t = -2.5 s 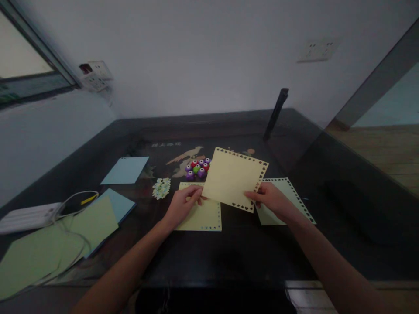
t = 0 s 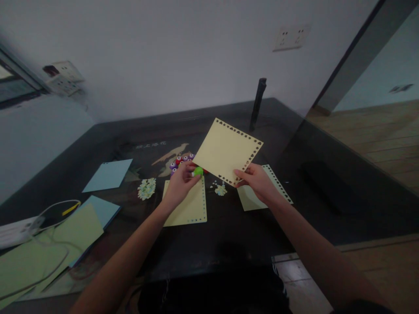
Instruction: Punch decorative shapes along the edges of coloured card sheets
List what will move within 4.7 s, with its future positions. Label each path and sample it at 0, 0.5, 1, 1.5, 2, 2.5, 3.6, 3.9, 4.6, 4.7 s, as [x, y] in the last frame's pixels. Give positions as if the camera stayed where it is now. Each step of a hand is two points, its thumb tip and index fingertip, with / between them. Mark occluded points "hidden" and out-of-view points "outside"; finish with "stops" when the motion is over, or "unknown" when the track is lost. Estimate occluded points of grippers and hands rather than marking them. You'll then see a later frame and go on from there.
yellow card sheet with punched edges: [228, 152] [226, 153] [226, 150] [222, 152] [218, 161] stops
green craft punch: [198, 172] [209, 193] [206, 185] [205, 184] [205, 185] [207, 185] stops
left hand: [201, 176]/[197, 164] [207, 186]/[209, 188] [207, 187]/[206, 181] [207, 188]/[204, 184] [207, 186]/[206, 188] [208, 188]/[209, 187] [211, 190]/[207, 189] stops
right hand: [233, 171]/[232, 170] [226, 177]/[226, 171] [224, 178]/[226, 182] [221, 182]/[222, 184] [219, 187]/[219, 187] [218, 186]/[218, 187] [217, 185]/[215, 177] stops

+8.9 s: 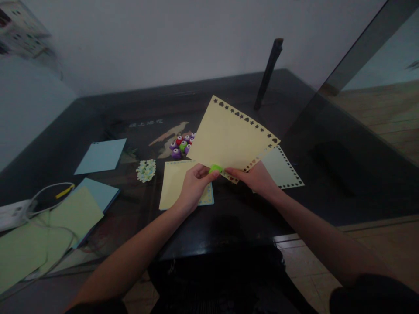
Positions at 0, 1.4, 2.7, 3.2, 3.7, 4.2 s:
yellow card sheet with punched edges: [232, 139] [245, 128] [241, 129] [237, 134] [242, 130] [263, 112]
green craft punch: [216, 169] [220, 173] [222, 176] [221, 176] [220, 174] [222, 167]
left hand: [220, 172]/[212, 174] [226, 181]/[222, 162] [227, 186]/[221, 159] [226, 185]/[221, 161] [223, 181]/[223, 166] [224, 167]/[225, 159]
right hand: [226, 168]/[225, 161] [235, 159]/[234, 149] [236, 155]/[229, 153] [235, 157]/[228, 153] [238, 155]/[231, 152] [255, 140]/[251, 140]

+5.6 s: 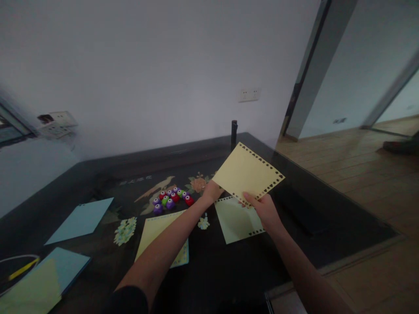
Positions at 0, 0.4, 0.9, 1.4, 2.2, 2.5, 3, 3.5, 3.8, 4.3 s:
yellow card sheet with punched edges: [247, 174] [235, 182] [217, 194] [224, 196] [239, 217] stops
right hand: [242, 194]/[241, 195] [235, 201]/[234, 200] [233, 203]/[233, 201] [245, 198]/[246, 190] [258, 213]/[257, 208] stops

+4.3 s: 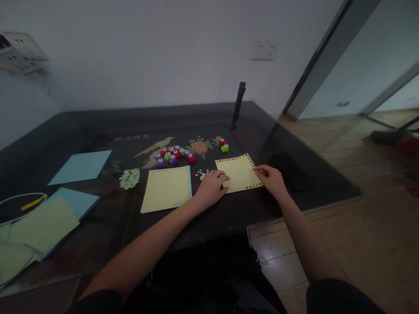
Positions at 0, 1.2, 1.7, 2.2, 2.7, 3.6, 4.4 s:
yellow card sheet with punched edges: [167, 188] [167, 188] [167, 188] [167, 188] [168, 188] [167, 185] [164, 179]
left hand: [227, 188]/[230, 180] [169, 169]/[173, 165] [157, 177]/[153, 168] [158, 178]/[156, 169] [156, 176]/[156, 171] [160, 174]/[159, 174] [155, 171]/[155, 171]
right hand: [256, 173]/[253, 171] [228, 169]/[225, 169] [184, 177]/[183, 168] [183, 178]/[183, 169] [183, 178]/[184, 167] [184, 178]/[184, 167] [185, 170]/[187, 162]

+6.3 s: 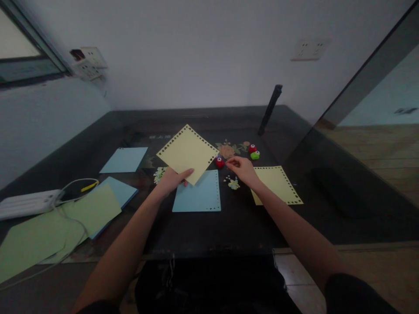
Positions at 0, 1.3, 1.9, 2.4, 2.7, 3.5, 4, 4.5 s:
yellow card sheet with punched edges: [188, 154] [206, 158] [207, 159] [210, 163] [210, 163] [211, 166] [213, 169] [213, 169]
red craft punch: [220, 162] [237, 174] [237, 174] [237, 174] [238, 174] [236, 176] stops
left hand: [192, 170]/[190, 177] [212, 177]/[205, 186] [214, 180]/[205, 196] [216, 184]/[208, 200] [217, 185]/[208, 200] [218, 187]/[210, 203] stops
right hand: [227, 164]/[226, 165] [233, 180]/[231, 171] [237, 175]/[235, 170] [237, 176]/[235, 173] [237, 176]/[236, 173] [234, 179]/[234, 175] [233, 182]/[234, 178] [232, 180]/[234, 180]

